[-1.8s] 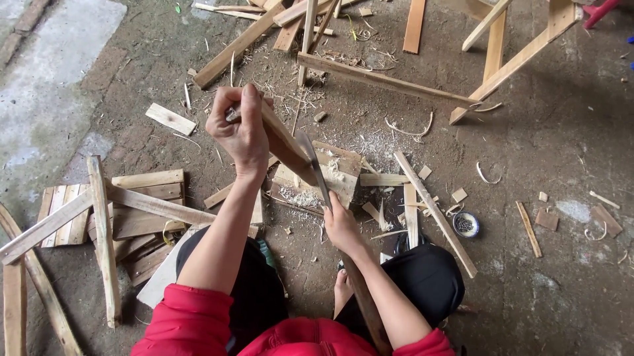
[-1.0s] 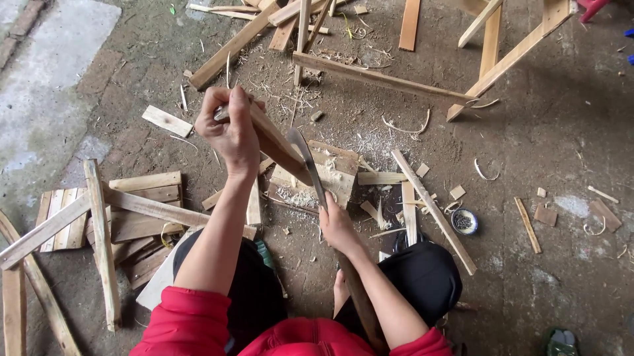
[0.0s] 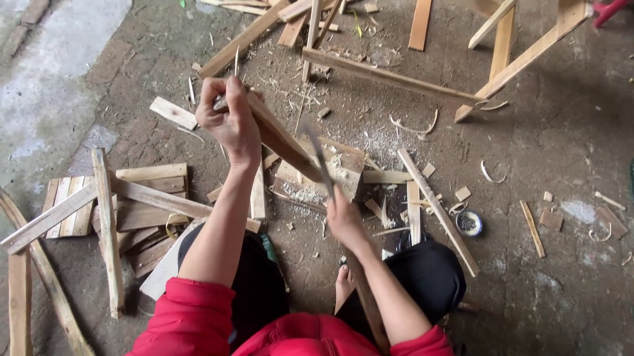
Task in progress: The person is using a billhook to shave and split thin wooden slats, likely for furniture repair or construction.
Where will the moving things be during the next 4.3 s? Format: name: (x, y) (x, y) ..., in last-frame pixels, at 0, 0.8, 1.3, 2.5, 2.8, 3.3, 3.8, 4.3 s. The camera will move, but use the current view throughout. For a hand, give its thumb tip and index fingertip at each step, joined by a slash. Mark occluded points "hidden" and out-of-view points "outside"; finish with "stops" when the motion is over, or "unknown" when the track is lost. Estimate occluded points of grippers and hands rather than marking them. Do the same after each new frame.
long-handled billhook: (350, 245) (340, 242) (351, 242) (340, 247) (330, 251) (347, 249) (323, 244) (324, 242)
wooden slat: (279, 140) (270, 137) (277, 141) (269, 141) (261, 144) (275, 145) (256, 143) (245, 144)
left hand: (233, 77)/(246, 90) (223, 72)/(236, 86) (227, 73)/(239, 87) (222, 86)/(230, 102) (210, 93)/(216, 107) (241, 101)/(246, 114) (220, 104)/(226, 94) (181, 99)/(186, 101)
right hand: (330, 196)/(328, 183) (320, 199)/(319, 190) (334, 197)/(332, 189) (325, 213)/(327, 202) (314, 216)/(314, 205) (327, 213)/(321, 206) (297, 199)/(299, 171) (292, 191)/(293, 161)

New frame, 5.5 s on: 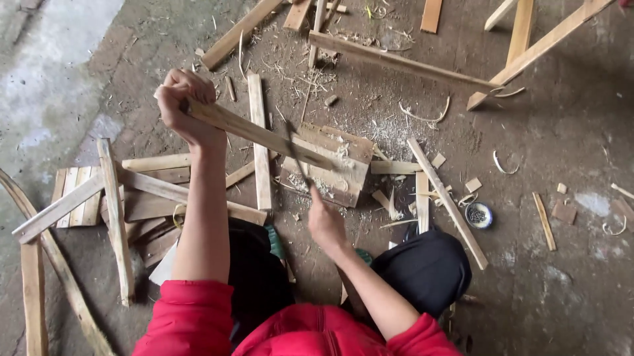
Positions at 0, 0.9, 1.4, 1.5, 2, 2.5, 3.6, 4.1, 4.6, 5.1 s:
long-handled billhook: (331, 237) (339, 238) (340, 237) (333, 228) (333, 229) (338, 229) (379, 231) (372, 230) stops
wooden slat: (258, 134) (273, 133) (275, 136) (275, 135) (272, 135) (282, 137) (339, 121) (337, 109) (331, 102) (328, 102)
left hand: (179, 84)/(187, 99) (228, 75)/(223, 84) (232, 79)/(229, 83) (233, 75)/(231, 83) (226, 75)/(222, 83) (249, 73)/(247, 85) (355, 81)/(352, 70) (332, 66)/(336, 47) (324, 58)/(328, 27) (319, 59)/(326, 29)
right hand: (313, 202)/(312, 176) (317, 202)/(316, 178) (322, 195)/(323, 175) (310, 198)/(306, 179) (310, 198)/(304, 178) (319, 194)/(309, 190) (368, 178)/(367, 149) (355, 173)/(354, 147) (351, 172)/(351, 149) (354, 175)/(354, 153)

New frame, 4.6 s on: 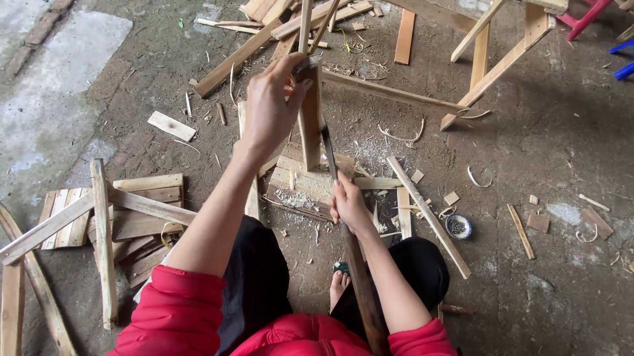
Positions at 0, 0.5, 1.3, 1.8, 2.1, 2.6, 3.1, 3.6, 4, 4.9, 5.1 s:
long-handled billhook: (350, 237) (351, 237) (360, 218) (365, 205) (366, 200) (366, 200) (359, 203) (371, 211) (362, 221) (320, 237) (324, 249)
wooden slat: (310, 117) (308, 117) (305, 121) (314, 122) (318, 121) (319, 123) (319, 130) (317, 127) (297, 134) (266, 156) (251, 155)
left hand: (303, 79)/(306, 53) (299, 81)/(304, 55) (296, 86)/(299, 59) (312, 92)/(316, 67) (318, 93)/(322, 66) (319, 95)/(323, 71) (331, 111)/(321, 77) (326, 102)/(328, 83) (305, 79)/(290, 77) (234, 122)/(254, 117) (203, 124)/(230, 116)
right hand: (333, 183)/(333, 162) (336, 186)/(336, 167) (348, 167)/(346, 141) (356, 166)/(351, 138) (358, 168)/(355, 135) (357, 168)/(353, 135) (348, 166)/(343, 141) (361, 170)/(358, 141) (350, 178)/(343, 155) (304, 209)/(302, 194) (306, 212)/(304, 199)

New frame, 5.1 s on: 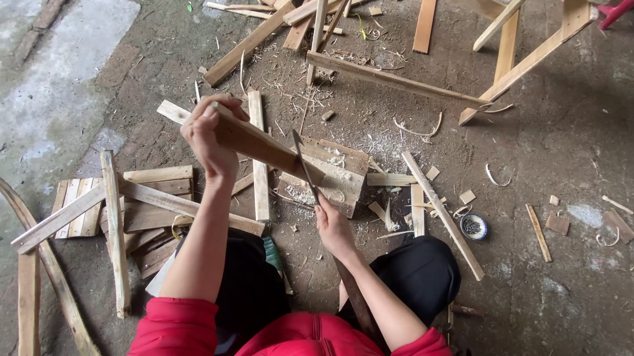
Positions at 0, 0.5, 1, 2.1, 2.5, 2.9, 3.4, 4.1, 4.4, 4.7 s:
long-handled billhook: (336, 242) (333, 240) (336, 243) (329, 237) (329, 239) (333, 243) (298, 218) (311, 227) (320, 227) (328, 230)
wooden slat: (263, 147) (255, 150) (259, 150) (250, 143) (243, 143) (239, 142) (259, 149) (262, 151) (261, 147) (262, 142)
left hand: (214, 115)/(241, 106) (196, 115)/(219, 96) (210, 113)/(225, 85) (189, 105)/(212, 80) (178, 108)/(198, 85) (157, 102)/(180, 84) (195, 105)/(214, 106) (214, 112)/(180, 73) (210, 112)/(173, 72) (208, 111)/(175, 70)
right hand: (318, 204)/(316, 191) (312, 207)/(311, 190) (317, 207)/(318, 194) (312, 201)/(308, 190) (311, 203)/(310, 188) (315, 200)/(316, 190) (280, 205)/(275, 187) (294, 213)/(289, 207) (299, 209)/(294, 202) (304, 201)/(301, 188)

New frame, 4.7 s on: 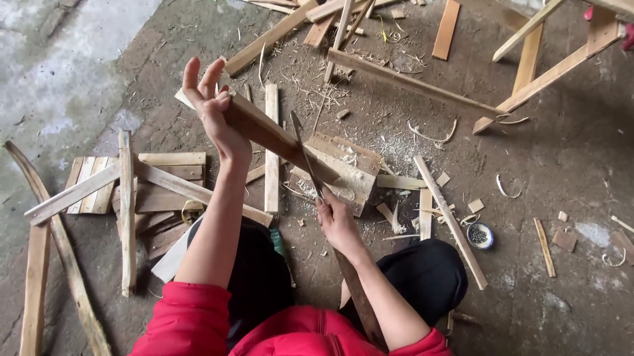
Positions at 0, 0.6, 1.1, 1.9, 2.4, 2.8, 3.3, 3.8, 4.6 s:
long-handled billhook: (335, 231) (332, 236) (330, 234) (347, 246) (351, 249) (304, 211) (312, 213) (333, 232) (328, 238)
wooden slat: (277, 139) (273, 143) (267, 144) (269, 143) (282, 146) (283, 149) (285, 148) (289, 150) (274, 149)
left hand: (227, 105)/(198, 63) (225, 105)/(205, 63) (217, 103)/(220, 94) (192, 80)/(224, 100) (210, 81)/(247, 96) (229, 99)/(202, 62) (230, 91)/(202, 61) (232, 92)/(202, 61) (215, 98)/(193, 64)
right hand: (313, 201)/(310, 188) (314, 209)/(312, 196) (315, 207)/(315, 198) (337, 209)/(338, 200) (341, 208)/(341, 197) (286, 190)/(282, 170) (300, 196)/(297, 171) (313, 203)/(312, 193) (312, 211)/(314, 196)

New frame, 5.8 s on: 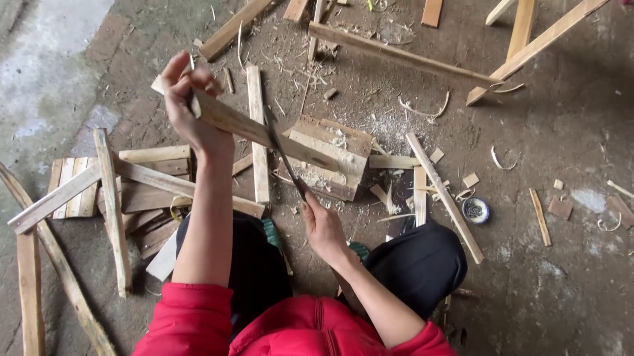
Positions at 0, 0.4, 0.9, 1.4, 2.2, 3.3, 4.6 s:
long-handled billhook: (319, 223) (336, 236) (335, 228) (329, 218) (330, 198) (340, 229) (335, 214)
wooden slat: (261, 134) (264, 142) (274, 122) (267, 115) (266, 115) (267, 110) (273, 105)
left hand: (184, 81)/(187, 56) (186, 83)/(198, 89) (235, 65)/(250, 74) (218, 55)/(232, 60) (205, 44)/(220, 51) (211, 42)/(226, 52) (222, 41)/(236, 60)
right hand: (301, 204)/(300, 184) (317, 211)/(315, 195) (321, 187)/(313, 186) (314, 190)/(313, 175) (316, 176)/(309, 157) (324, 191)/(319, 185) (317, 178)/(317, 164)

